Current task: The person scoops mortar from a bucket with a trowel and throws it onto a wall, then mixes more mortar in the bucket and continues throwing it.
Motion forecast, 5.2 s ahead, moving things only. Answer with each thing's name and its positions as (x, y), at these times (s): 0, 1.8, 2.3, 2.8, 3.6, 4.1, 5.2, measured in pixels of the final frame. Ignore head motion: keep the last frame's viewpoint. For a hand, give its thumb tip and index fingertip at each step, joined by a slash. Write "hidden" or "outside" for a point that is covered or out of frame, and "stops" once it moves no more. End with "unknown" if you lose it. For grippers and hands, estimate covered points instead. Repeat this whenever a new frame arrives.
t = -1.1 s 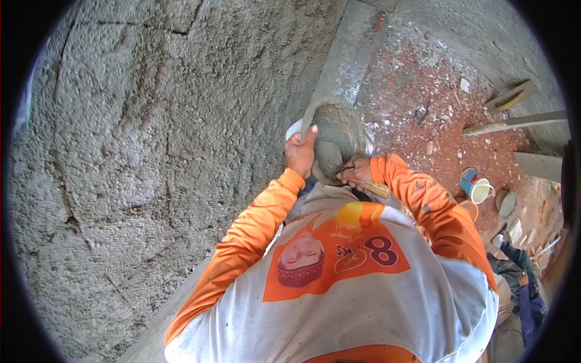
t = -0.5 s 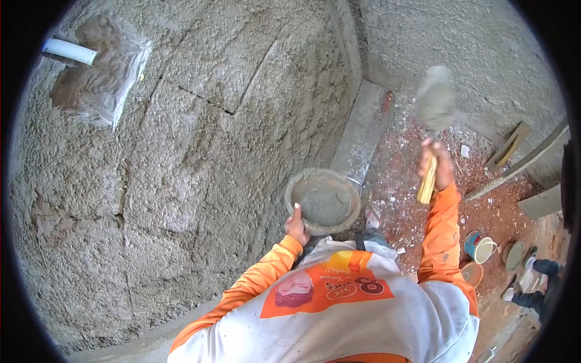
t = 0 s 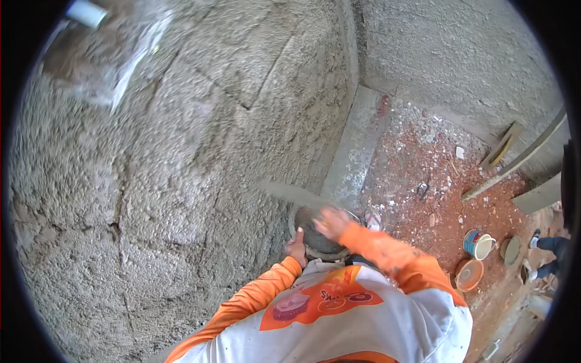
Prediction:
mortar-coated bucket: (320, 231) (315, 276) (300, 272) (327, 283) (309, 275) (300, 274) (326, 234)
trowel with wooden handle: (309, 202) (466, 231) (334, 258) (345, 295) (436, 239) (339, 197) (420, 164)
left hand: (301, 231)/(303, 236) (293, 280)/(295, 284) (278, 277)/(280, 278) (316, 279)/(314, 286) (290, 282)/(291, 287) (287, 280)/(287, 286) (306, 244)/(306, 249)
right hand: (318, 222)/(325, 219) (452, 235)/(449, 232) (333, 278)/(338, 272) (339, 298)/(340, 298) (418, 232)/(415, 230) (322, 213)/(330, 214) (421, 179)/(412, 180)

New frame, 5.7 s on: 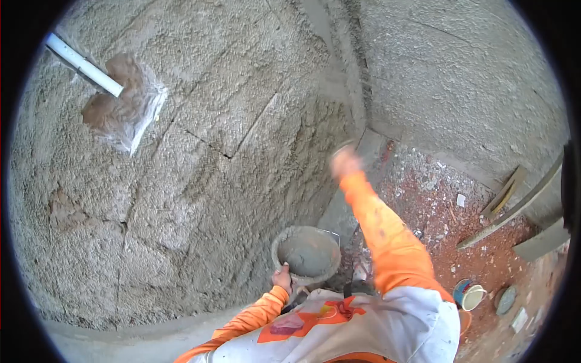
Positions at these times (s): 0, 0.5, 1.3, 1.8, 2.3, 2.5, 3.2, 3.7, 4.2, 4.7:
mortar-coated bucket: (306, 254) (318, 258) (327, 248) (363, 266) (437, 277) (449, 275) (451, 269) (451, 269) (451, 269) (453, 276)
trowel with wooden handle: (340, 145) (359, 243) (344, 236) (356, 270) (433, 288) (445, 286) (449, 280) (449, 280) (449, 280) (451, 284)
clear plastic water scoop: (453, 323) (453, 323) (453, 323) (453, 323) (453, 323) (453, 323) (463, 314) (467, 307) (465, 310) (456, 321)
left hand: (286, 263)/(286, 268) (298, 270)/(297, 268) (303, 255)/(296, 246) (341, 266)/(342, 256) (426, 269)/(427, 267) (441, 267)/(442, 266) (457, 277)/(457, 277) (462, 266)/(461, 263) (444, 253)/(442, 257) (449, 275)/(449, 272)
right hand: (355, 162)/(359, 164) (370, 260)/(369, 250) (353, 250)/(356, 249) (356, 287)/(362, 283) (446, 306)/(445, 310) (449, 325)/(451, 328) (466, 315)/(468, 313) (469, 306)/(471, 305) (470, 308)/(473, 308) (464, 318)/(459, 320)

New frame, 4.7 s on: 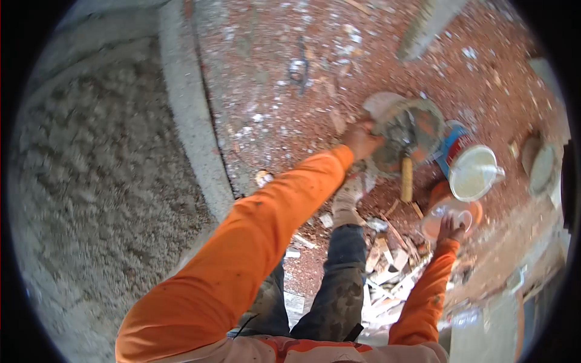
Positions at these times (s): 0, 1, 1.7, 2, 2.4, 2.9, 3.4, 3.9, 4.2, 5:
mortar-coated bucket: (402, 134) (183, 333) (182, 324) (196, 349) (200, 347) (201, 349) outside (211, 343) outside (160, 349)
trowel with wooden handle: (407, 152) (242, 234) (204, 324) (185, 319) (186, 360) (193, 320) outside (224, 362) (253, 336) outside
left hand: (382, 139)/(381, 129) (176, 351)/(172, 340) (191, 349)/(192, 346) outside/(202, 362) outside/(211, 361) outside/(210, 360) outside outside/(215, 353) outside outside
right hand: (462, 218)/(455, 217) (229, 276)/(236, 255) outside/(194, 348) (190, 361)/(178, 339) outside (185, 358)/(185, 340) outside outside outside outside

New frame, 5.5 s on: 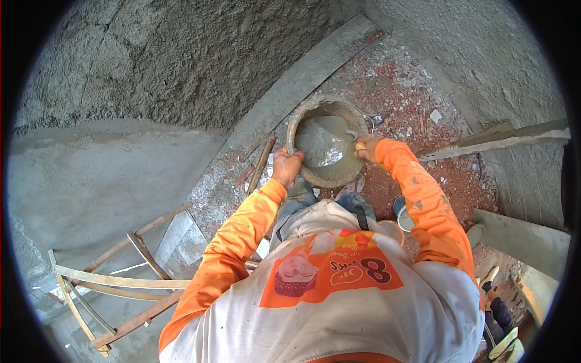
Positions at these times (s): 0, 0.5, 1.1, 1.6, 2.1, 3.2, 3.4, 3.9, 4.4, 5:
mortar-coated bucket: (327, 142) (283, 117) (233, 67) (245, 68) (236, 80) (253, 21) (259, 23) (274, 30) (263, 51) (274, 29)
trowel with wooden handle: (351, 143) (303, 132) (238, 75) (294, 15) outside (255, 23) (265, 19) outside outside outside
left hand: (300, 154)/(302, 151) (259, 124)/(261, 123) (216, 80)/(219, 76) (225, 79)/(225, 80) (219, 95)/(219, 96) (232, 34)/(232, 33) (237, 36)/(236, 38) (250, 42)/(250, 42) (254, 60)/(252, 63) (274, 38)/(278, 38)
right hand: (353, 158)/(356, 154) (308, 136)/(312, 129) (237, 81)/(242, 90) (293, 21)/(287, 20) outside (259, 24)/(257, 33) (266, 20)/(265, 27) outside outside unknown

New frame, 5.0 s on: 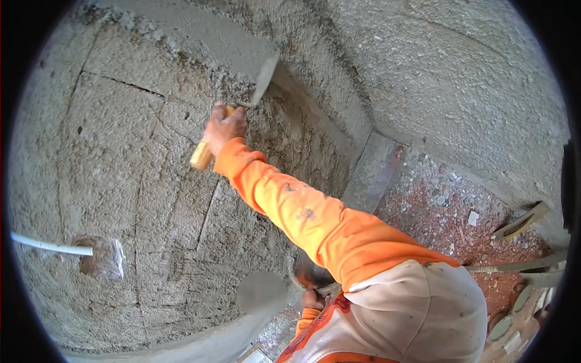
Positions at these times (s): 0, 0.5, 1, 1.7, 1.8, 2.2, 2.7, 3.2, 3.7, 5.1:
mortar-coated bucket: (310, 270) (308, 273) (328, 273) (359, 294) (370, 296) (400, 317) (380, 331) (391, 332) (375, 336) (369, 351)
trowel with wooden handle: (243, 104) (324, 266) (348, 257) (369, 283) (368, 292) (407, 281) (384, 310) outside (286, 290) outside
left hand: (315, 285)/(319, 281) (308, 300)/(309, 301) (332, 296)/(329, 294) (377, 314)/(373, 312) (384, 314)/(378, 314) (406, 325)/(396, 331) (402, 338)/(399, 337) (413, 338)/(413, 334) (397, 343)/(398, 339) (386, 358)/(389, 352)
right hand: (220, 103)/(230, 107) (346, 272)/(340, 258) (361, 261)/(359, 252) (371, 265)/(367, 264) (364, 272)/(360, 269) (414, 276)/(407, 274) (392, 296)/(381, 292) outside (285, 292)/(284, 289) outside

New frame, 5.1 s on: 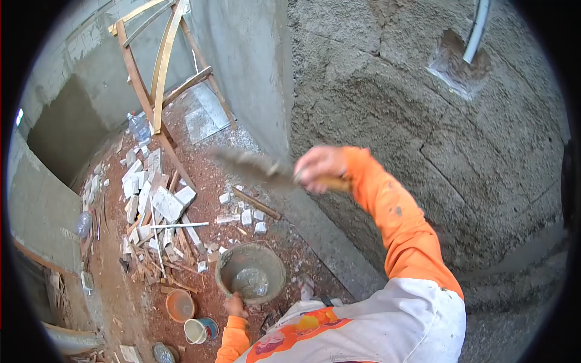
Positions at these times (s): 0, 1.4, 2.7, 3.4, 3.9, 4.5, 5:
mortar-coated bucket: (251, 274) (214, 202) (207, 194) (193, 185) (205, 198) (195, 209) (253, 209)
trowel with wooden handle: (281, 174) (233, 196) (230, 186) (226, 201) (215, 184) (404, 68) (296, 221)
left hand: (237, 290)/(241, 292) (194, 215)/(196, 208) (191, 190)/(192, 181) (182, 181)/(184, 174) (185, 202)/(188, 197) (173, 218)/(173, 214) (228, 215)/(230, 213)
right hand: (302, 174)/(301, 177) (242, 209)/(249, 202) (237, 210)/(238, 200) (229, 211)/(231, 206) (223, 195)/(233, 188) (403, 58)/(400, 64) (310, 232)/(304, 226)

